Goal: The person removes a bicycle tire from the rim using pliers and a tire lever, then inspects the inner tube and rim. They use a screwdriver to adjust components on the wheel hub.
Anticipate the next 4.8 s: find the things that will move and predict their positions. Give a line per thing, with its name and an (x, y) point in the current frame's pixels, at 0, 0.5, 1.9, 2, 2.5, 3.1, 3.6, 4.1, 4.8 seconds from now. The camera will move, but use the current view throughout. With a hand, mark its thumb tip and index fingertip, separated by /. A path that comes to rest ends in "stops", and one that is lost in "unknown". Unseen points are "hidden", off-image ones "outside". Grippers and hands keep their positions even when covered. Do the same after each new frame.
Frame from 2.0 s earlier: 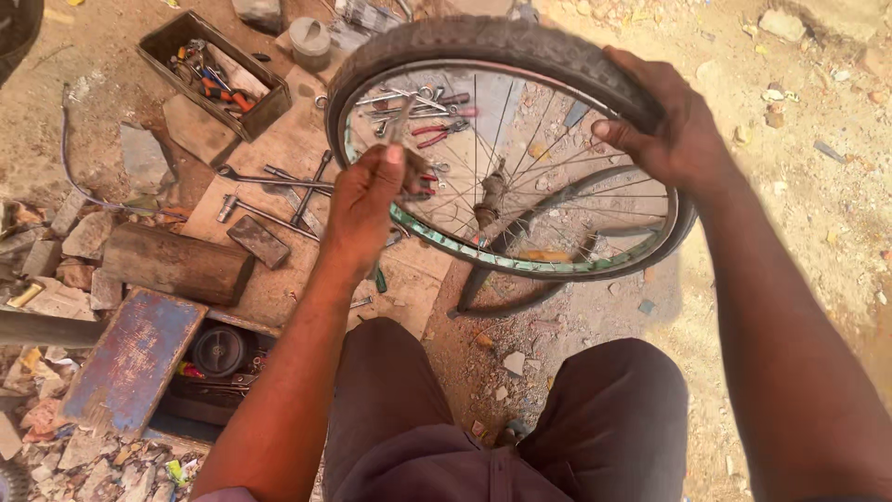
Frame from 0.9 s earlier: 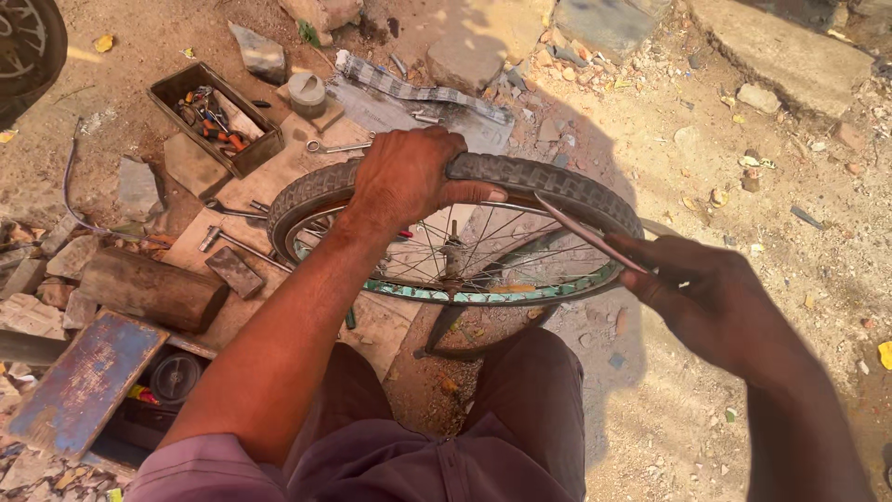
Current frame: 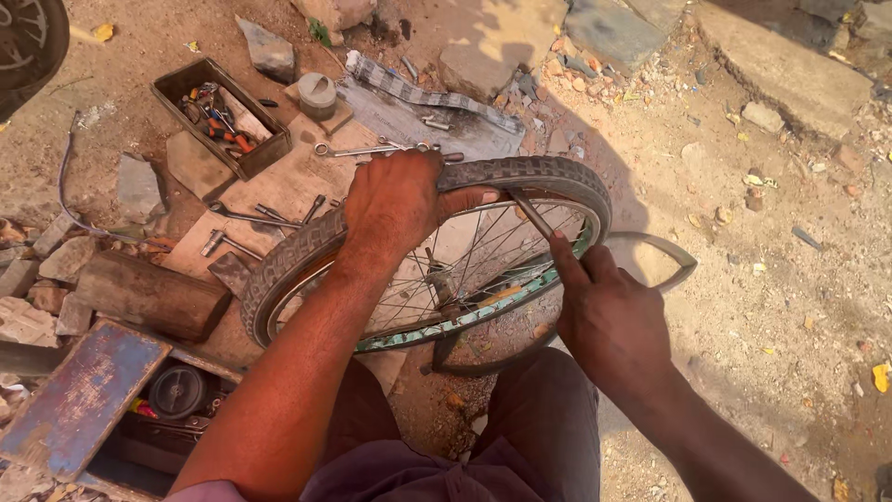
rusty spoked bicycle wheel rim: (438, 272) (437, 263) (450, 295) (450, 300) (354, 294) (439, 260) (446, 219) (443, 198) (430, 246)
black knobby bicycle tire: (460, 174) (464, 163) (510, 240) (520, 248) (385, 216) (513, 181) (527, 131) (502, 99) (492, 155)
flat steel tire lever: (541, 226) (552, 199) (502, 251) (511, 267) (512, 198) (514, 116) (506, 137) (479, 102) (438, 112)
dark steel tire lever: hidden hidden hidden hidden (294, 376) (459, 349) (629, 225) (622, 192) (628, 245)
left hand: (496, 203)/(431, 189) (501, 177)/(435, 189) (520, 180)/(499, 191) (535, 194)/(510, 201) (561, 208)/(543, 202) (526, 118)/(499, 72) (523, 91)/(500, 86) (484, 108)/(464, 92) (448, 109)/(422, 97)
right hand: (571, 264)/(549, 205) (575, 241)/(558, 201) (395, 416)/(404, 402) (379, 405)/(387, 394) (324, 407)/(337, 404) (486, 396)/(485, 360) (682, 275)/(664, 245) (647, 241)/(641, 218) (662, 271)/(648, 253)

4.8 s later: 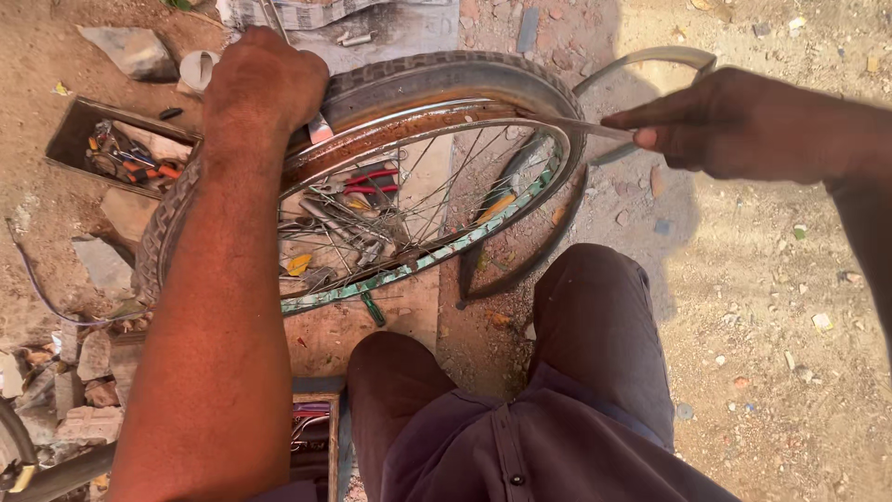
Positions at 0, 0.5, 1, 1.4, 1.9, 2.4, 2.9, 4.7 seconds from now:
rusty spoked bicycle wheel rim: (383, 209) (381, 210) (376, 213) (382, 207) (410, 223) (405, 237) (405, 237) (349, 254)
black knobby bicycle tire: (383, 84) (390, 71) (381, 81) (393, 76) (422, 119) (384, 111) (310, 139) (733, 98)
flat steel tire lever: (290, 63) (277, 50) (268, 48) (273, 32) (320, 66) outside (128, 181) hidden
dark steel tire lever: (585, 127) (597, 117) (572, 150) (599, 109) (602, 144) outside (89, 183) hidden
left hand: (295, 56)/(264, 52) (292, 66)/(255, 62) (280, 54)/(243, 56) (292, 58)/(253, 59) (342, 89)/(316, 90) (310, 12)/(344, 38) (31, 146)/(67, 142) (324, 227)/(269, 233)
right hand: (634, 147)/(615, 126) (637, 135)/(618, 123) (591, 171)/(590, 142) (632, 130)/(620, 123) (611, 147)/(604, 139) (411, 4)/outside (323, 178)/(300, 68) outside

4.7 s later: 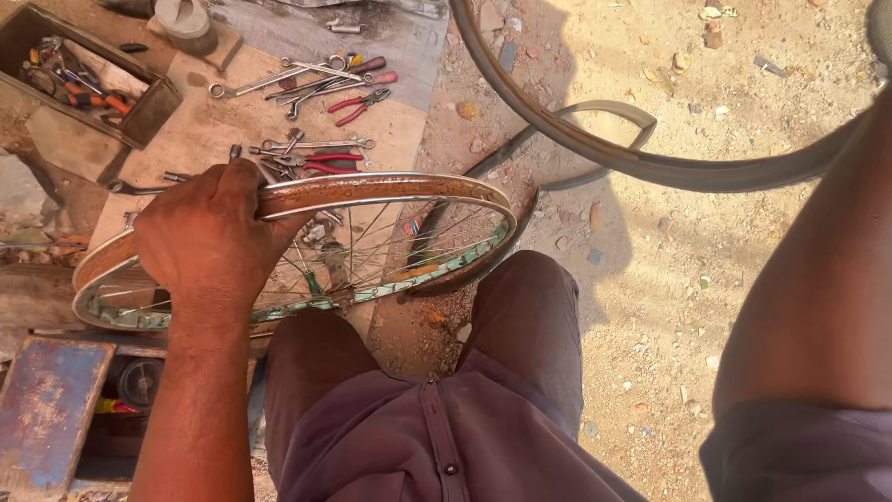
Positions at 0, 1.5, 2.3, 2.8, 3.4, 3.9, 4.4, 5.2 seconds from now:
rusty spoked bicycle wheel rim: (314, 251) (316, 271) (324, 282) (305, 289) (295, 301) (322, 298) (320, 273) (312, 278)
black knobby bicycle tire: (669, 167) (565, 173) stops
thin wire spoke: hidden hidden (314, 277) (283, 280) (258, 283) (541, 26) (502, 228) hidden
left hand: (303, 215)/(249, 210) (276, 268)/(204, 219) (296, 281)/(297, 267) (299, 286)/(302, 269) (275, 294)/(271, 279) (285, 282)/(231, 238) (283, 255)/(221, 207) (332, 253)/(305, 203)
right hand: (687, 39)/outside (416, 248)/(423, 185) (289, 285)/(288, 234) (265, 271)/(256, 253) (236, 283)/(238, 259) outside (488, 213)/(466, 221) (365, 235)/(370, 217)

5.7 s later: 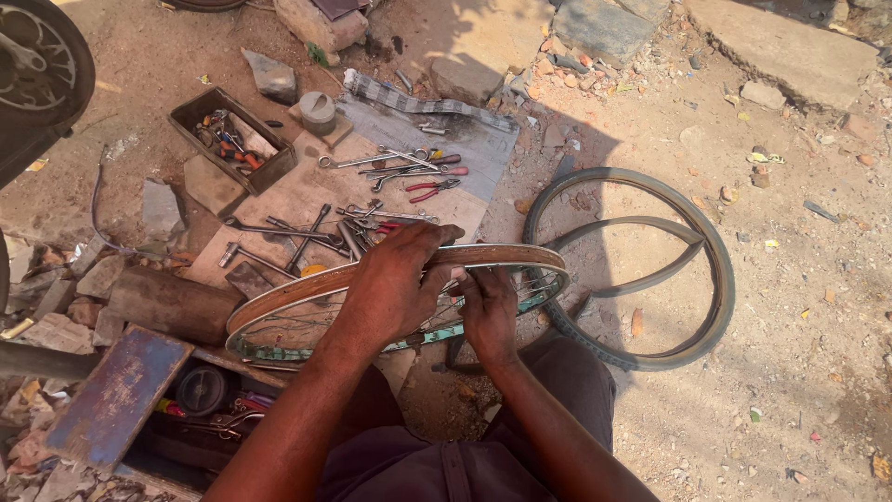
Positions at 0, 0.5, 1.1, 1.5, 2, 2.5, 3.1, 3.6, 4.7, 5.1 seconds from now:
rusty spoked bicycle wheel rim: (397, 307) (398, 317) (408, 308) (404, 307) (403, 311) (400, 313) (401, 308) (400, 303) (463, 292) (469, 290)
thin wire spoke: (460, 282) (468, 299) (462, 292) (468, 291) (461, 281) (462, 250) (331, 177) hidden hidden hidden
left hand: (454, 278)/(454, 236) (455, 299)/(455, 262) (451, 285)/(458, 242) (469, 287)/(470, 247) (460, 274)/(455, 266) (467, 280)/(451, 271) (219, 132)/(242, 141) (242, 328)/(213, 300) (460, 302)/(432, 238) (454, 272)/(445, 247)
right hand: (461, 279)/(457, 268) (459, 288)/(452, 274) (462, 294)/(463, 277) (467, 293)/(463, 294) (455, 290)/(456, 284) (462, 289)/(460, 288) (499, 256)/(498, 236) (507, 267)/(513, 239) (435, 296)/(428, 284) (451, 282)/(447, 272)

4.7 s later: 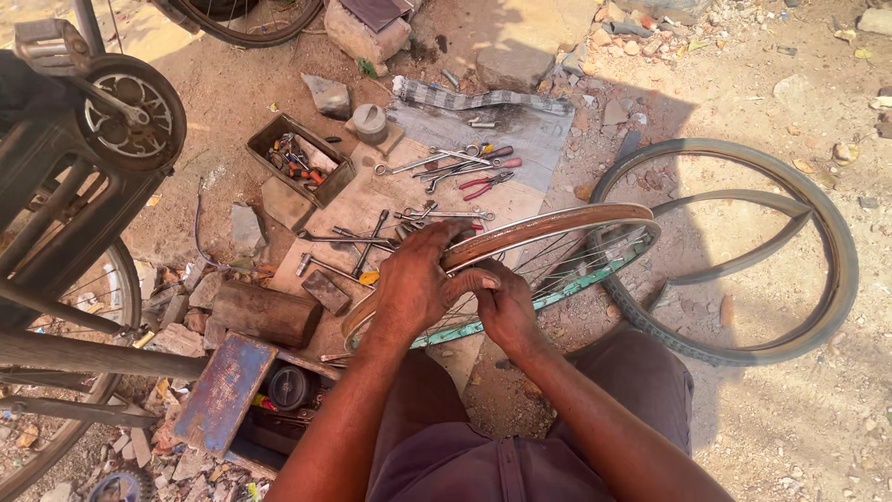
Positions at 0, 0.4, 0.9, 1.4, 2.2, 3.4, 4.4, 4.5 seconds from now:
thin wire spoke: hidden (481, 278) (484, 276) (482, 273) (469, 286) (466, 284) (460, 313) (445, 291)
left hand: (495, 287)/(463, 225) (485, 258)/(475, 233) (461, 252)/(470, 230) (463, 228)/(470, 214) (426, 297)/(422, 279) (450, 269)/(448, 243) (447, 252)/(451, 238) (446, 253)/(450, 238)
right hand: (476, 281)/(468, 270) (489, 267)/(485, 257) (492, 267)/(486, 255) (473, 268)/(476, 247) (477, 260)/(472, 243) (470, 273)/(464, 265) (463, 289)/(455, 277) (465, 294)/(457, 284)

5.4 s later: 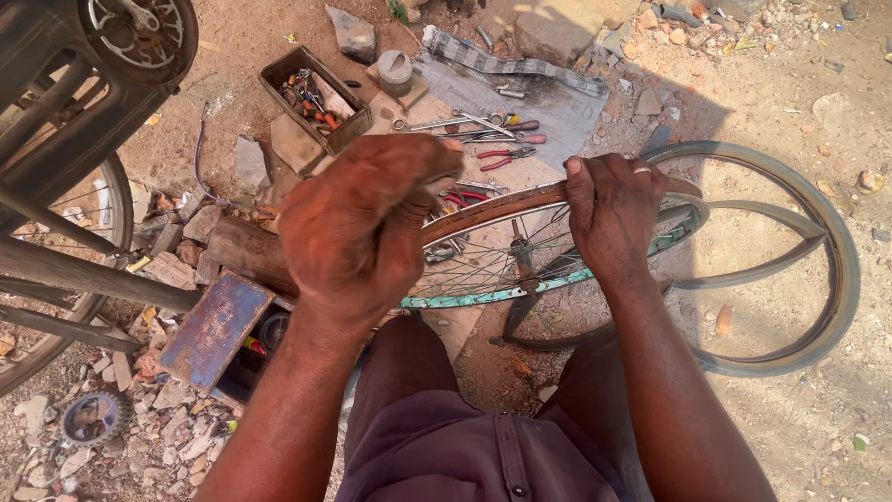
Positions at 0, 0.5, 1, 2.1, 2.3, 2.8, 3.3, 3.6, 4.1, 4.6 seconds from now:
rusty spoked bicycle wheel rim: (523, 248) (525, 260) (532, 242) (530, 231) (522, 228) (539, 238) (552, 240) (547, 234) (549, 233) (533, 230)
thin wire spoke: (467, 146) (703, 201) (447, 94) hidden hidden hidden hidden hidden hidden hidden
bent wire spoke: hidden hidden hidden (559, 189) (559, 189) (570, 200) (560, 192) (524, 194) (512, 192) (512, 161)
left hand: (435, 160)/(452, 148) (691, 197)/(725, 158) outside (419, 241)/(401, 218) (406, 240)/(394, 227) (445, 242)/(425, 204) (468, 205)/(450, 190) (522, 203)/(523, 144) (495, 184)/(521, 145) (495, 181)/(502, 149)
right hand: (576, 169)/(579, 176) (538, 189)/(552, 165) (574, 161)/(574, 174) (569, 139)/(577, 129) (630, 167)/(679, 140) (595, 183)/(573, 180) (566, 180)/(547, 188) (529, 189)/(516, 190) (519, 192)/(509, 196) (518, 187)/(513, 202)

